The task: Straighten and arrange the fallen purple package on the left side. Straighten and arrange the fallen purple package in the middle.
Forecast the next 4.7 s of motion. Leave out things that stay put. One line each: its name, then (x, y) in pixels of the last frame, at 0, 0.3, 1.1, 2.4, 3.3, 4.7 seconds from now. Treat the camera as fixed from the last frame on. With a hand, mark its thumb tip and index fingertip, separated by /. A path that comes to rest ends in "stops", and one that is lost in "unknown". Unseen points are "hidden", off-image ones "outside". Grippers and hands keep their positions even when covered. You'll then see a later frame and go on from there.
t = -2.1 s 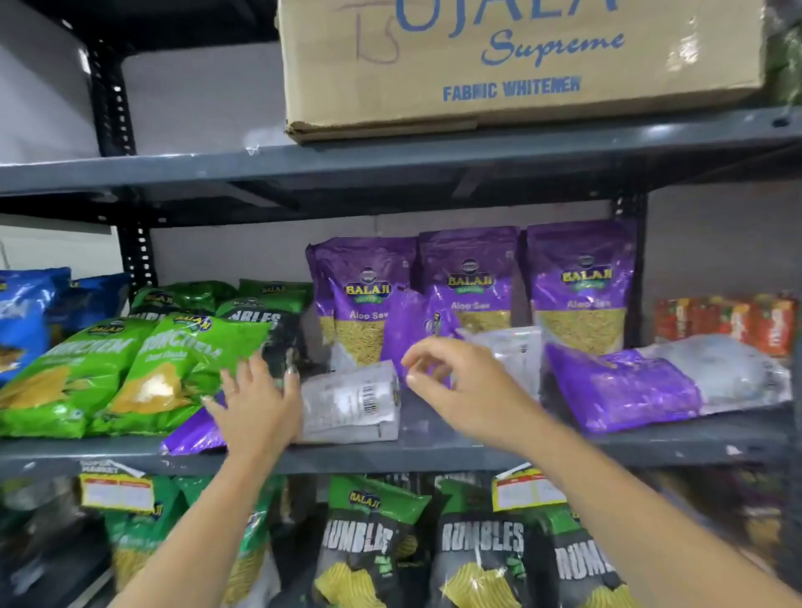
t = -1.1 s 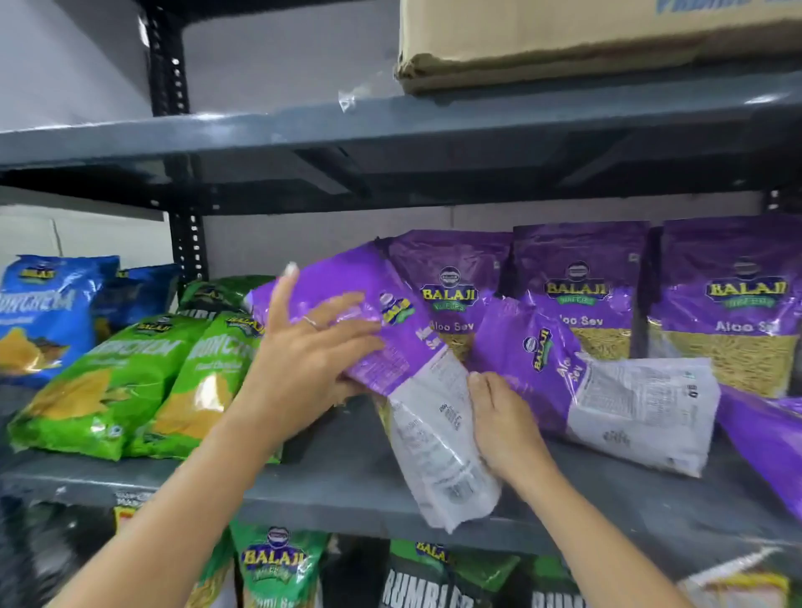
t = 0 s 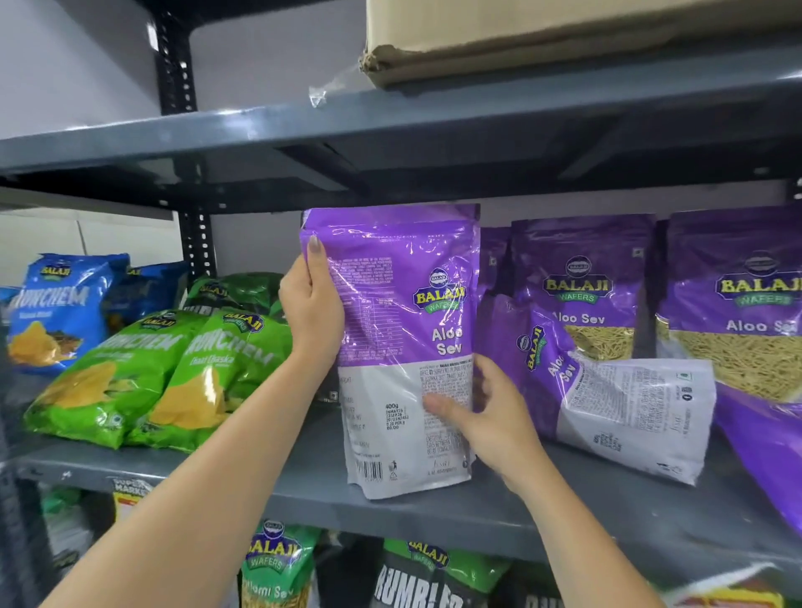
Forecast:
purple Balaji Aloo Sev pouch: (401, 349) (412, 345) (414, 346) (384, 346) stops
purple Balaji Aloo Sev pouch: (589, 392) (589, 392) (589, 392) (574, 389) (618, 348) (584, 356)
left hand: (315, 238)/(321, 285) (374, 303)/(335, 274) (435, 369)/(387, 339) (515, 427)/(520, 396) (558, 357)/(564, 369) (560, 354)/(544, 341)
right hand: (419, 404)/(444, 361) (444, 374)/(449, 369) (450, 374)/(445, 372) (569, 370)/(585, 351) (697, 325)/(680, 323) (673, 371)/(686, 335)

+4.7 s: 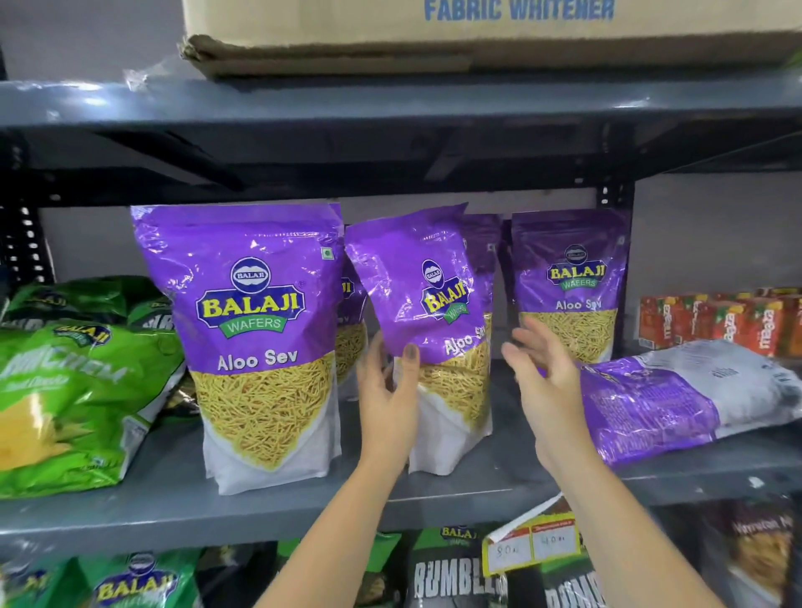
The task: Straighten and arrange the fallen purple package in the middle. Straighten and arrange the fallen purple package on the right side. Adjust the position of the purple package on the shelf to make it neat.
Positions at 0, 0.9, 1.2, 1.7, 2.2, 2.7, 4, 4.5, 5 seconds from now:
purple Balaji Aloo Sev pouch: (689, 399) (689, 399) (662, 404) (659, 327) (624, 326) (618, 322) (646, 325) stops
left hand: (413, 340)/(405, 329) (554, 436)/(545, 385) (589, 391)/(540, 355) (595, 262)/(622, 238) (642, 210)/(672, 202) (688, 386)/(676, 338) (617, 325)/(597, 330) (627, 393)/(594, 344) (483, 439)/(397, 354)
right hand: (504, 346)/(513, 315) (582, 346)/(583, 333) (700, 392)/(713, 374) (721, 365)/(715, 350) (665, 368)/(649, 348) (707, 349)/(647, 357) (671, 394)/(692, 344) (734, 343)/(798, 308) (470, 397)/(485, 336)

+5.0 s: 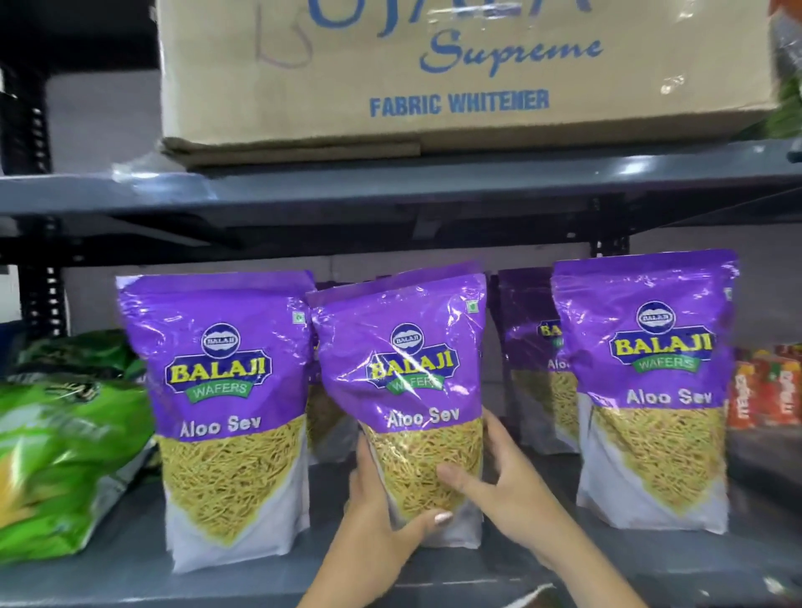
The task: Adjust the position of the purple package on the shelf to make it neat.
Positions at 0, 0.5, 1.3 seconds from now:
purple Balaji Aloo Sev pouch: (226, 416) (226, 416) (253, 410)
purple Balaji Aloo Sev pouch: (414, 405) (463, 398) (461, 399)
left hand: (452, 519)/(370, 417) (495, 499)/(411, 405) (198, 412)/(213, 412)
right hand: (434, 471)/(456, 402) (483, 464)/(502, 398) (266, 495)/(318, 412)

